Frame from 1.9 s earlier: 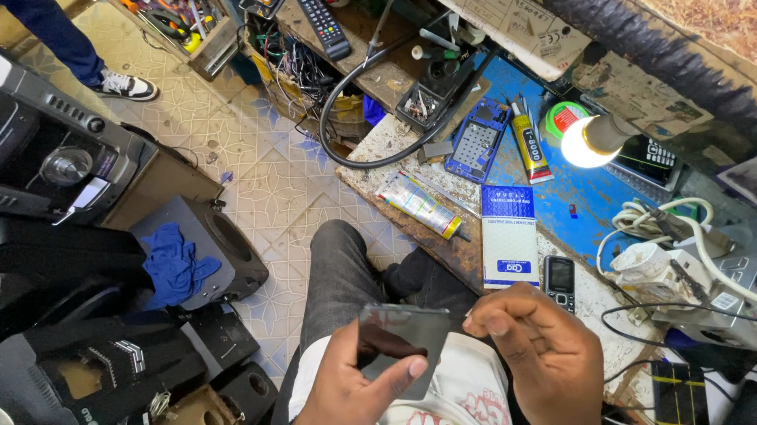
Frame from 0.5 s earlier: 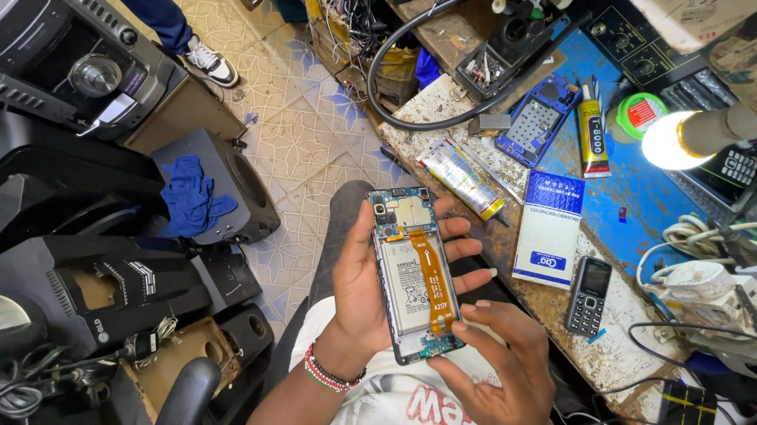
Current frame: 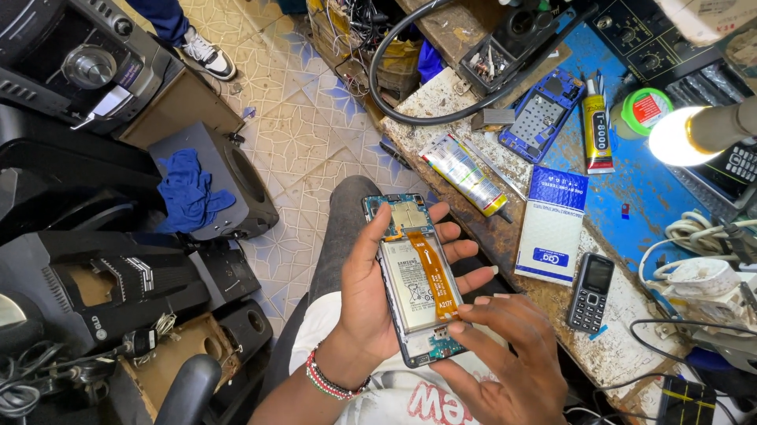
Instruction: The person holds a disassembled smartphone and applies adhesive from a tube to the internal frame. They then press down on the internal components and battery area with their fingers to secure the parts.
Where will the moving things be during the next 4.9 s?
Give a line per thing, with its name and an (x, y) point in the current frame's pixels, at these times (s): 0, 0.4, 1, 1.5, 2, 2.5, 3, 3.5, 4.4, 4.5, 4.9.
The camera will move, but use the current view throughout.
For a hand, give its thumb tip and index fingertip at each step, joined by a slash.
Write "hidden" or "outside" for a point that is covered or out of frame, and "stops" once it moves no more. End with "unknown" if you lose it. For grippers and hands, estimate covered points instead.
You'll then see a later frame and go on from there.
disassembled smartphone: (415, 279) (411, 277) (417, 237) (410, 250) (465, 252) (464, 298) (447, 345) (450, 351) (454, 363) stops
yellow T-8000 glue tube: (597, 130) (597, 130) (597, 130) (605, 117) (519, 245) (512, 316) (485, 376) (486, 383) (492, 399) stops
small white glue cap: (590, 87) (590, 87) (590, 87) (600, 83) (516, 198) (537, 278) hidden hidden hidden hidden (541, 374)
left hand: (385, 206)/(449, 207) (386, 211)/(445, 206) (422, 247)/(448, 203) (413, 254)/(450, 221) (467, 261)/(511, 242) (460, 309)/(509, 316) (441, 349)/(481, 361) (443, 352)/(486, 362) (435, 364)/(477, 401) (431, 367)/(460, 396) (432, 360)/(479, 402)
right hand: (433, 363)/(457, 330) (439, 355)/(457, 330) (529, 416)/(527, 370) (594, 143)/(619, 137) (491, 274)/(522, 242) (558, 280)/(533, 300) (518, 343)/(518, 356) (508, 349)/(551, 366) (535, 379)/(535, 395) (535, 379)/(538, 395) (537, 402)/(511, 367)

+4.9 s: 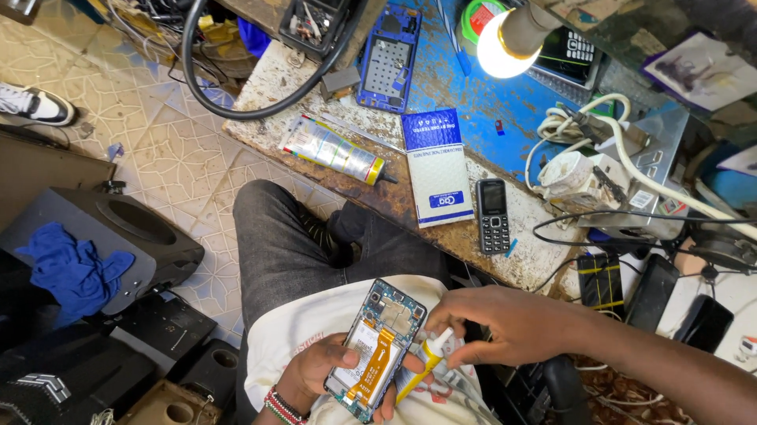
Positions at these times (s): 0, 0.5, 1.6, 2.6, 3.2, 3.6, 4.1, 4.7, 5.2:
disassembled smartphone: (375, 349) (372, 349) (318, 271) (268, 280) (268, 274) (261, 270) (263, 271) (255, 270) (254, 270)
yellow T-8000 glue tube: (420, 372) (420, 369) (357, 248) (239, 261) (245, 264) (245, 257) (241, 257) (235, 257) (229, 252)
small white glue cap: (445, 335) (463, 292) (431, 182) stops
left hand: (353, 359)/(416, 371) (345, 361)/(416, 365) (316, 290)/(376, 233) (296, 292)/(314, 223) (304, 287)/(316, 227) (302, 284)/(309, 223) (306, 288)/(308, 224) (304, 287)/(303, 223) (296, 286)/(299, 215)
right hand: (450, 362)/(426, 333) (466, 300)/(457, 296) (400, 301)/(375, 262) (348, 338)/(346, 331) (340, 330)/(345, 319) (336, 323)/(343, 312) (336, 328)/(340, 314) (333, 326)/(340, 316) (343, 330)/(347, 328)

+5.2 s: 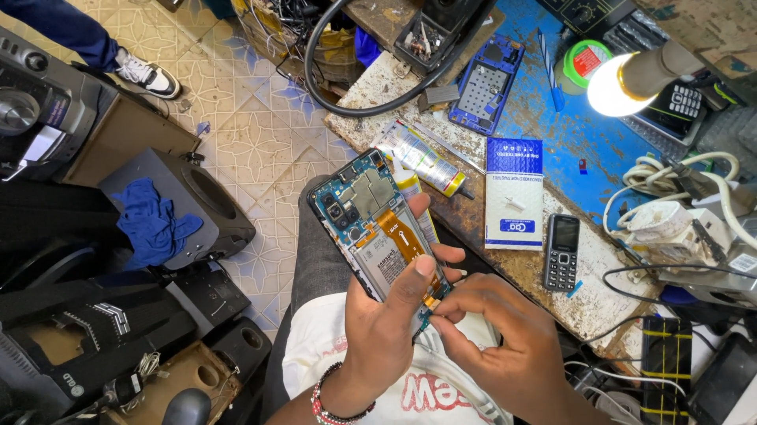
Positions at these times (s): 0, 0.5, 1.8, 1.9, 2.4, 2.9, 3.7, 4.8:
disassembled smartphone: (378, 240) (358, 237) (403, 247) (408, 250) (391, 253) (378, 249) (362, 253) (354, 255)
yellow T-8000 glue tube: (416, 207) (408, 209) (459, 218) (460, 219) (440, 214) (427, 207) (413, 209) (404, 209)
left hand: (424, 259)/(418, 202) (397, 252)/(398, 203) (423, 256)/(444, 205) (430, 257)/(449, 206) (424, 259)/(437, 205) (420, 261)/(423, 200) (423, 274)/(407, 205) (422, 281)/(398, 206)
right hand: (436, 316)/(443, 313) (458, 337)/(456, 330) (711, 393)/(706, 381) (604, 391)/(595, 366) (474, 351)/(464, 331) (465, 344)/(458, 326) (453, 327)/(457, 319) (452, 337)/(455, 329)

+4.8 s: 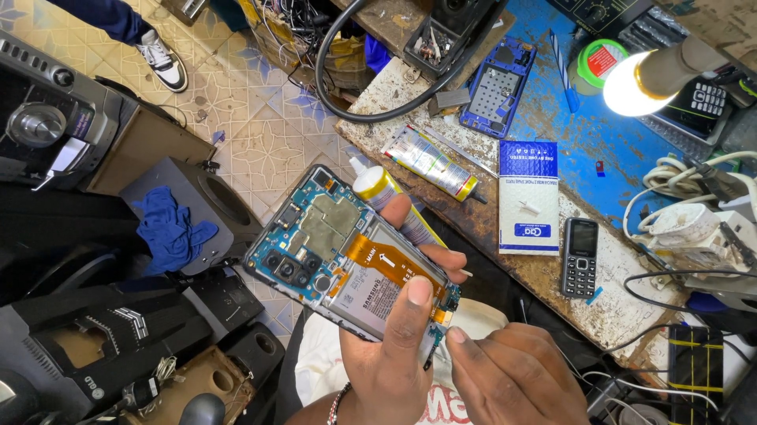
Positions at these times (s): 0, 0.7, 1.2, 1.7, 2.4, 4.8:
disassembled smartphone: (352, 260) (352, 268) (356, 267) (353, 254) (362, 270) (463, 285)
yellow T-8000 glue tube: (403, 213) (403, 216) (406, 214) (402, 208) (409, 214) (516, 256)
left hand: (419, 286)/(398, 210) (426, 290)/(397, 213) (427, 287)/(401, 212) (420, 279)/(399, 207) (437, 286)/(407, 212) (489, 317)/(525, 264)
right hand: (456, 344)/(459, 336) (458, 332)/(461, 331) (466, 335)/(470, 328) (471, 325)/(458, 316) (451, 313)/(461, 319) (522, 308)/(499, 258)

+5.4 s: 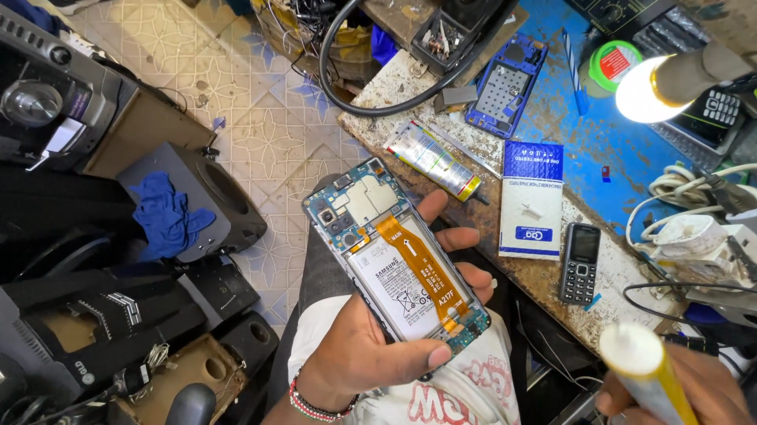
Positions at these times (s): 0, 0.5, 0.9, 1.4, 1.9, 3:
disassembled smartphone: (396, 266) (380, 263) (360, 268) (334, 268) (333, 268) (335, 275)
yellow T-8000 glue tube: (648, 378) (601, 389) (577, 394) (572, 391) (562, 389) hidden
left hand: (444, 351)/(431, 202) (427, 314)/(416, 197) (424, 317)/(401, 203) (415, 324)/(392, 208) (417, 324)/(389, 208) (417, 328)/(389, 214)

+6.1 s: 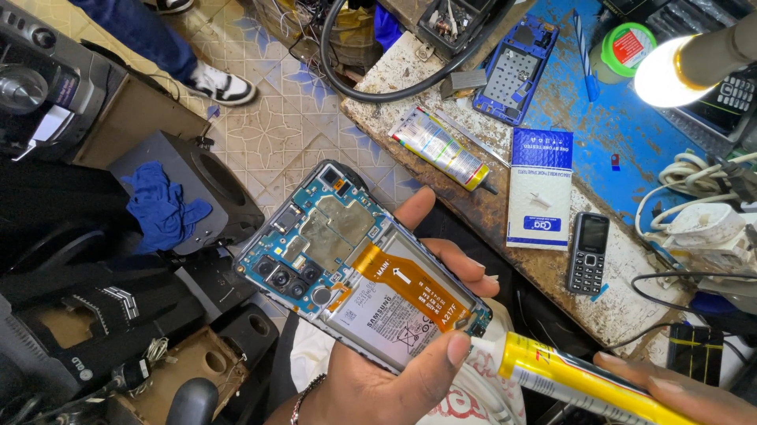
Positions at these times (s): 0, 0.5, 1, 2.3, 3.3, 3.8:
disassembled smartphone: (361, 270) (362, 271) (365, 273) (472, 371) (451, 373) (449, 374)
small white glue cap: hidden hidden hidden (617, 236) (600, 349) (595, 362)
left hand: (458, 332)/(419, 203) (461, 332)/(418, 203) (464, 333)/(419, 204) outside/(521, 340) outside/(496, 328) outside/(493, 325)

